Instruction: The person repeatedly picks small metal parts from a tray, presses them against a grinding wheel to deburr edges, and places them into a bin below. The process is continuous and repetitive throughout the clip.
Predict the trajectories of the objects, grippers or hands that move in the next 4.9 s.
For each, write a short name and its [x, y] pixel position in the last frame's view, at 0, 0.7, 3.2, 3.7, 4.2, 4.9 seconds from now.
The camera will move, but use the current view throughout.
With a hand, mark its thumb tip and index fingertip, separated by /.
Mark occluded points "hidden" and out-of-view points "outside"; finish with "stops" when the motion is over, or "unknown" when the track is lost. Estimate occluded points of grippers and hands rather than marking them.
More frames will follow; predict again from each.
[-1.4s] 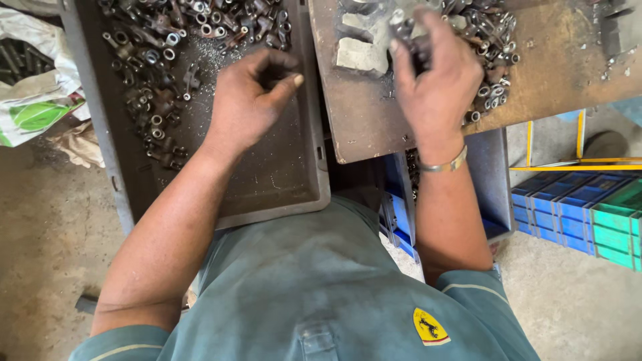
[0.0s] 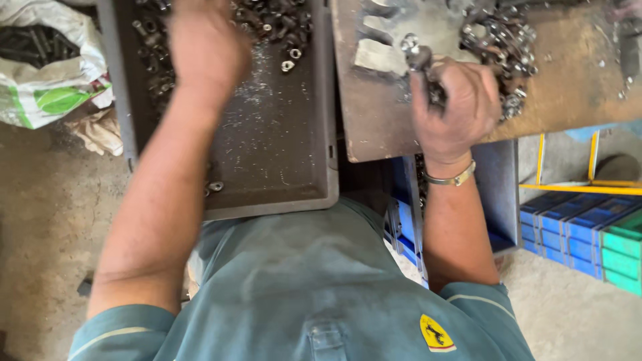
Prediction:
pile of dark metal parts: [502, 52] hidden hidden [538, 93] [553, 130] hidden
left hand: [236, 28]/[227, 17] [180, 22]/[169, 9] [172, 41]/[168, 22] [174, 42]/[170, 22] [172, 44]/[168, 27] [177, 22]/[166, 15]
right hand: [418, 62]/[443, 66] [466, 56]/[487, 54] unknown

